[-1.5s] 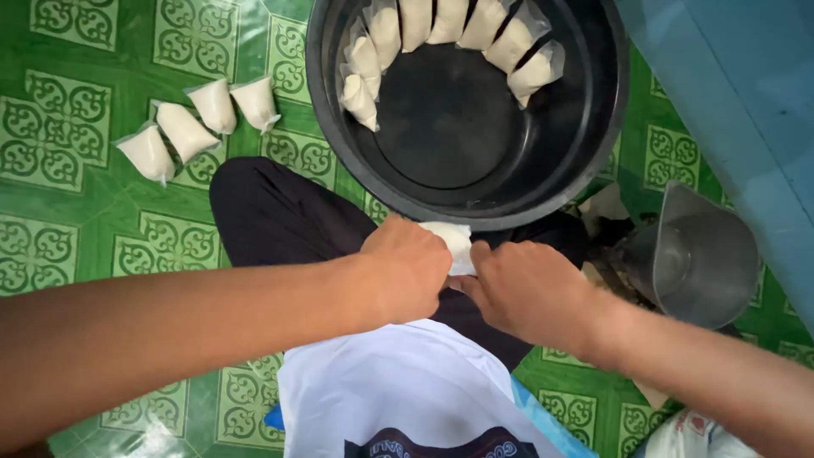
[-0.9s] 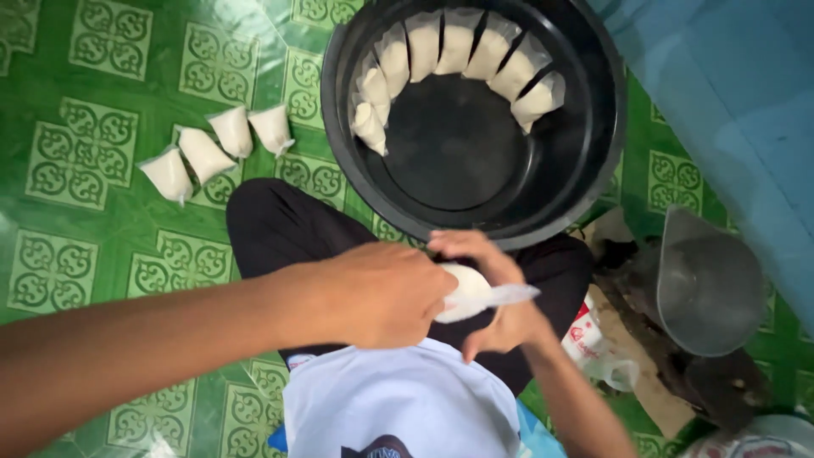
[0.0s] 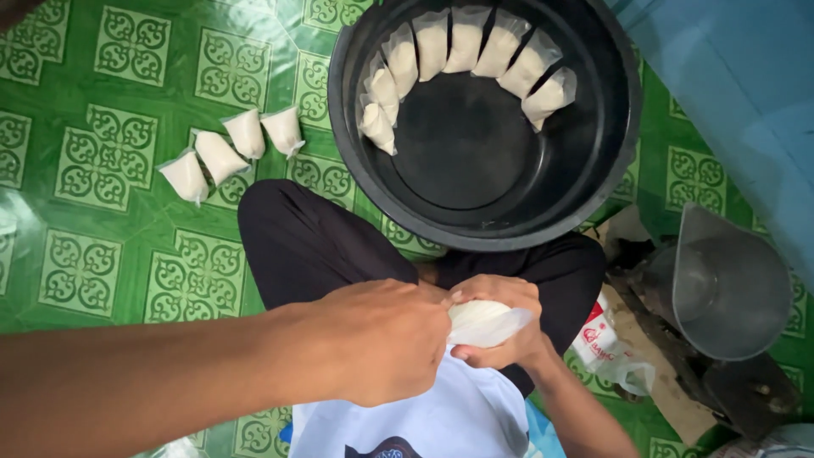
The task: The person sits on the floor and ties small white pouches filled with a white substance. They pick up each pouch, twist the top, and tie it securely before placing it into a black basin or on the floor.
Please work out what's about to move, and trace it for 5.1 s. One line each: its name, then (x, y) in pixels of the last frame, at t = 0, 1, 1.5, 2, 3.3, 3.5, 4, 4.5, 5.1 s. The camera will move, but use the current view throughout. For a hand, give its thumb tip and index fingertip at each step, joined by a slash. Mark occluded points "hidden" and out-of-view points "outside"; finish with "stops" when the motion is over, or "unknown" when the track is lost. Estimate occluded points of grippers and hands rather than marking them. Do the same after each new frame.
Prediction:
small white filled plastic pouch: (478, 322) (478, 284) (475, 263) (449, 227) (470, 233) (471, 230) (476, 222) (471, 243) (481, 255)
left hand: (418, 347)/(397, 373) (447, 320)/(424, 278) (436, 289)/(440, 274) (423, 235)/(411, 240) (449, 229)/(448, 227) (445, 231)/(448, 227) (449, 233)/(448, 236) (445, 243)/(440, 245) (447, 252)/(441, 259)
right hand: (451, 352)/(459, 301) (445, 298)/(473, 251) (434, 279)/(463, 224) (459, 227)/(458, 225) (480, 236)/(487, 229) (455, 235)/(484, 216) (517, 226)/(515, 226) (481, 241)/(504, 241) (508, 237)/(519, 250)

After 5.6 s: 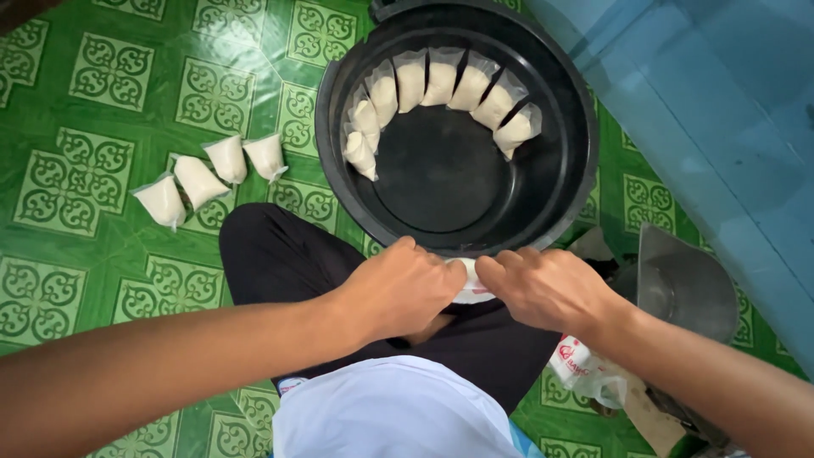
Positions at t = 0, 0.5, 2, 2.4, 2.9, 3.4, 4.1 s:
small white filled plastic pouch: (471, 281) (460, 244) (455, 280) (458, 281) (458, 273) (450, 287) (453, 263)
left hand: (436, 287)/(438, 288) (431, 284)/(430, 286) (445, 261)/(425, 282) (450, 262)/(449, 288) (449, 254)/(450, 271) (454, 275)/(451, 291) (464, 243)/(462, 259)
right hand: (492, 274)/(498, 273) (480, 254)/(500, 271) (474, 268)/(491, 302) (481, 268)/(494, 288) (481, 257)/(489, 274) (471, 292)/(472, 306) (481, 286)/(494, 286)

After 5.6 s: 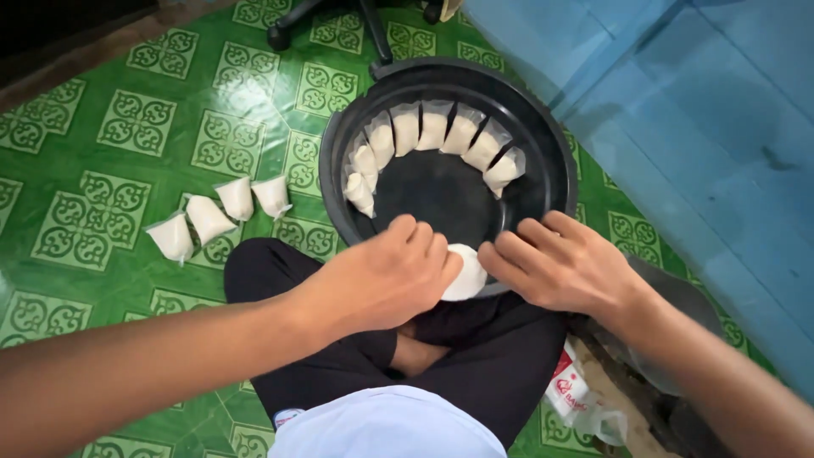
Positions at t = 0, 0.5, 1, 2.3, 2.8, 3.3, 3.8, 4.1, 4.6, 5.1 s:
small white filled plastic pouch: (463, 274) (483, 270) hidden (422, 262) (421, 265) (415, 275) stops
left hand: (431, 268)/(419, 271) (447, 262)/(434, 274) (482, 204)/(477, 200) (429, 256)/(406, 273) (426, 257)/(405, 274) (403, 258)/(405, 276) (410, 268)/(409, 266) (412, 262)/(404, 261) (420, 262)/(412, 259) (423, 264)/(413, 253)
right hand: (488, 245)/(504, 255) (482, 238)/(506, 250) (473, 230)/(477, 232) (445, 254)/(436, 270) (442, 256)/(435, 271) (440, 261)/(442, 278) (436, 266)/(421, 265) (429, 259)/(420, 253) stops

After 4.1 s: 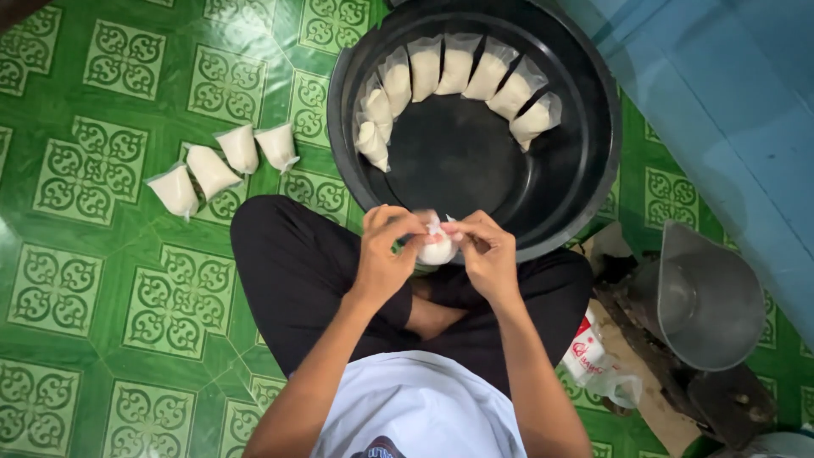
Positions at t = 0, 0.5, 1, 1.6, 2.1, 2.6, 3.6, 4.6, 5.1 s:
left hand: (434, 234)/(426, 234) (444, 236)/(436, 232) (447, 237)/(436, 225) (443, 247)/(435, 220) (444, 257)/(437, 233) (446, 244)/(443, 221) (423, 227)/(435, 230) (438, 232)/(426, 248) (440, 225)/(429, 234)
right hand: (453, 230)/(444, 224) (444, 233)/(443, 226) (448, 233)/(443, 228) (461, 228)/(452, 239) (445, 249)/(457, 248) (451, 254)/(451, 252) (458, 233)/(462, 241) (449, 237)/(454, 240) (444, 242)/(451, 244)

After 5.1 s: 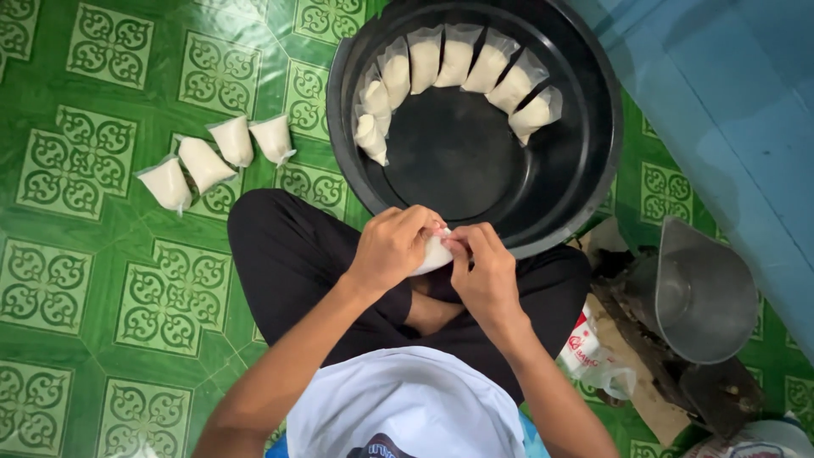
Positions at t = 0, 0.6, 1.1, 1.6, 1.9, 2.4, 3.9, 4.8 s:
left hand: (444, 223)/(431, 231) (443, 229)/(436, 244) (437, 228)/(431, 242) (430, 223)/(423, 241) (435, 223)/(427, 236) (442, 242)/(445, 240) (414, 233)/(423, 251) (434, 253)/(434, 259)
right hand: (446, 239)/(453, 241) (456, 231)/(460, 235) (453, 242)/(459, 247) (457, 245)/(460, 257) (465, 242)/(466, 254) (470, 240)/(466, 238) (459, 246)/(461, 257) (455, 255)/(458, 253)

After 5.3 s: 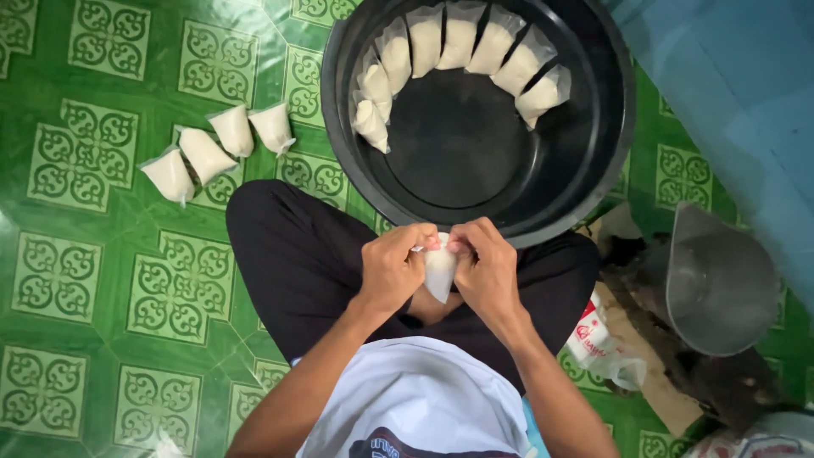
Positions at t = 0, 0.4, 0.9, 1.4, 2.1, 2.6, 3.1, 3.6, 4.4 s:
small white filled plastic pouch: (439, 266) (439, 254) (439, 239) (442, 222) (444, 227) (436, 221) (442, 234) stops
left hand: (419, 233)/(433, 248) (423, 231)/(424, 249) (428, 227)/(434, 239) (441, 222)/(438, 232) (448, 220)/(425, 209) (442, 224)/(437, 228) (440, 221)/(437, 226) (439, 226)/(436, 222) (440, 224)/(429, 197)
right hand: (452, 234)/(452, 245) (456, 221)/(456, 236) (445, 224)/(455, 223) (453, 218)/(467, 223) (445, 211)/(458, 225) (449, 225)/(447, 223) (452, 211)/(451, 206) (448, 215)/(448, 218) (449, 226)/(448, 229)

